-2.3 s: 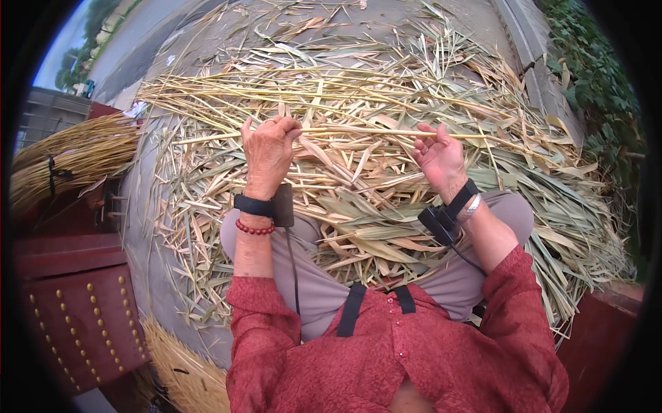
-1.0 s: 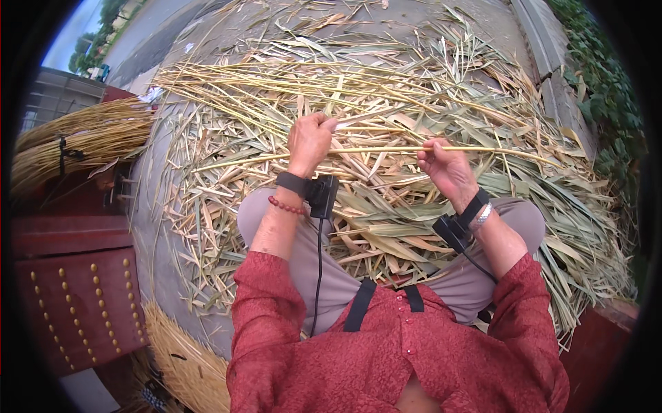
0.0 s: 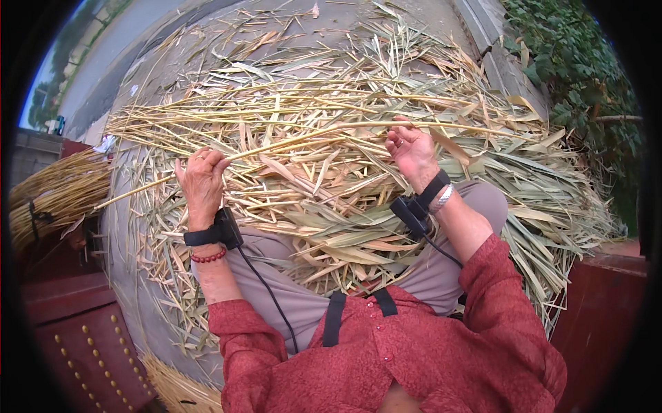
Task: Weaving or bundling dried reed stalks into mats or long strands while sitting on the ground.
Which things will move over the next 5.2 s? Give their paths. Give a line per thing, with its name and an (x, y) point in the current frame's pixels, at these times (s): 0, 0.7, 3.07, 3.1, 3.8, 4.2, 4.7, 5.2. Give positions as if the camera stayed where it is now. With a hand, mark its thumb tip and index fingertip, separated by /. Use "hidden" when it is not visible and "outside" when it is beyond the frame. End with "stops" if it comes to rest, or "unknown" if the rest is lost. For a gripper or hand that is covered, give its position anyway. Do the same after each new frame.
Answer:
long dried reed stalk: (295, 140) (289, 144) (309, 146) (310, 145) (294, 141) (263, 171) (257, 172) (252, 169)
tan dried reed leaf: (451, 148) (463, 139) hidden hidden hidden hidden hidden hidden
left hand: (227, 159)/(224, 159) (225, 160)/(223, 161) (300, 149)/(295, 150) (297, 148)/(292, 148) (209, 165)/(206, 164) (329, 155)/(325, 143) (297, 122)/(296, 123) (323, 155)/(315, 145)
right hand: (400, 128)/(398, 119) (407, 127)/(409, 121) (364, 136)/(363, 135) (367, 136)/(366, 134) (440, 117)/(433, 121) (375, 129)/(378, 131) (376, 127)/(379, 129) (380, 126)/(383, 128)

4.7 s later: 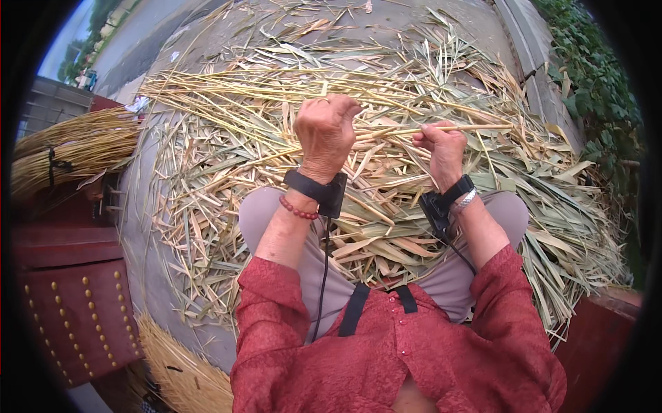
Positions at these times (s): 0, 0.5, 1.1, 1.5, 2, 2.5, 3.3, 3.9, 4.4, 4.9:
long dried reed stalk: (300, 151) (297, 147) (290, 142) (309, 146) (309, 146) (313, 127) (320, 131) (316, 145) (227, 151) (202, 156)
short brown reed sheath: hidden hidden (370, 131) (267, 74) hidden hidden hidden hidden hidden hidden
short brown reed sheath: hidden hidden hidden hidden hidden hidden (456, 128) (428, 119) (462, 111) hidden
left hand: (355, 108)/(353, 109) (369, 146)/(363, 134) (363, 132)/(361, 130) (288, 85)/(292, 84) (357, 142)/(361, 134) (307, 128)/(309, 124) (287, 136)/(285, 134) (287, 147)/(281, 148) (282, 136)/(276, 137) (325, 142)/(309, 147)
right hand: (424, 127)/(427, 130) (429, 128)/(432, 129) (433, 126)/(436, 126) (434, 132)/(439, 134) (415, 135)/(415, 130) (480, 119)/(464, 118) (449, 121)/(448, 125) (424, 141)/(427, 138) (447, 137)/(445, 141) (589, 184)/(590, 186)

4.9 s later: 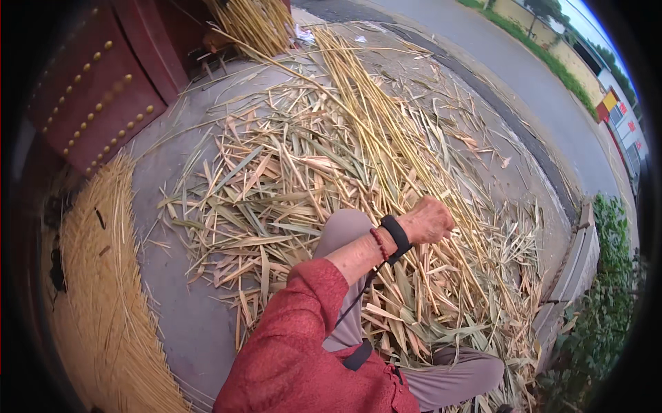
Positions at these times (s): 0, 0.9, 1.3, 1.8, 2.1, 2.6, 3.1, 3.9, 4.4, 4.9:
long dried reed stalk: (383, 150) (402, 174) (412, 187) (418, 180) (426, 174) (424, 183) (418, 152) (418, 174) hidden hidden
left hand: (460, 239)/(451, 233) (442, 257)/(431, 260) (433, 264)/(429, 263) (432, 249)/(428, 245) (434, 239)/(430, 230) (431, 239)/(429, 232) (436, 217)/(439, 212) (445, 225)/(444, 220) (442, 227)/(442, 221) (415, 235)/(419, 227)
right hand: (540, 394)/(538, 396) (487, 336)/(487, 327) (448, 334)/(452, 332) (444, 324)/(441, 328) (451, 319)/(445, 322) (434, 322)/(429, 324) (447, 262)/(442, 264) (452, 299)/(450, 295) (509, 323)/(510, 316) (513, 356)/(519, 347)

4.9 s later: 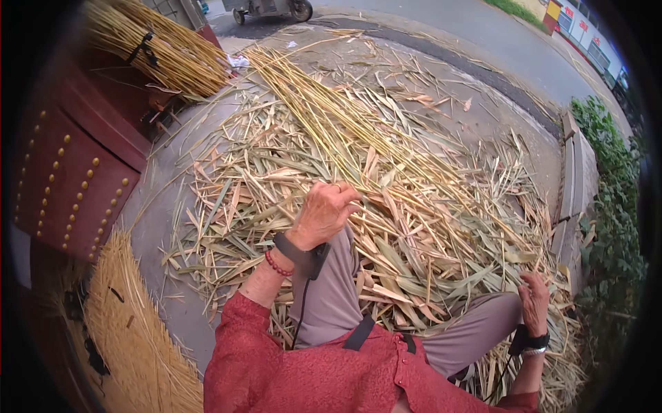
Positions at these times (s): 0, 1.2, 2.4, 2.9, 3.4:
left hand: (361, 211)/(362, 203) (384, 202)/(367, 197) (381, 217)/(377, 216) (292, 258)/(289, 267) (258, 330)/(256, 339)
right hand: (522, 290)/(525, 280) (509, 302)/(511, 300) (485, 277)/(489, 274) (524, 252)/(523, 255) (521, 169)/(520, 172)

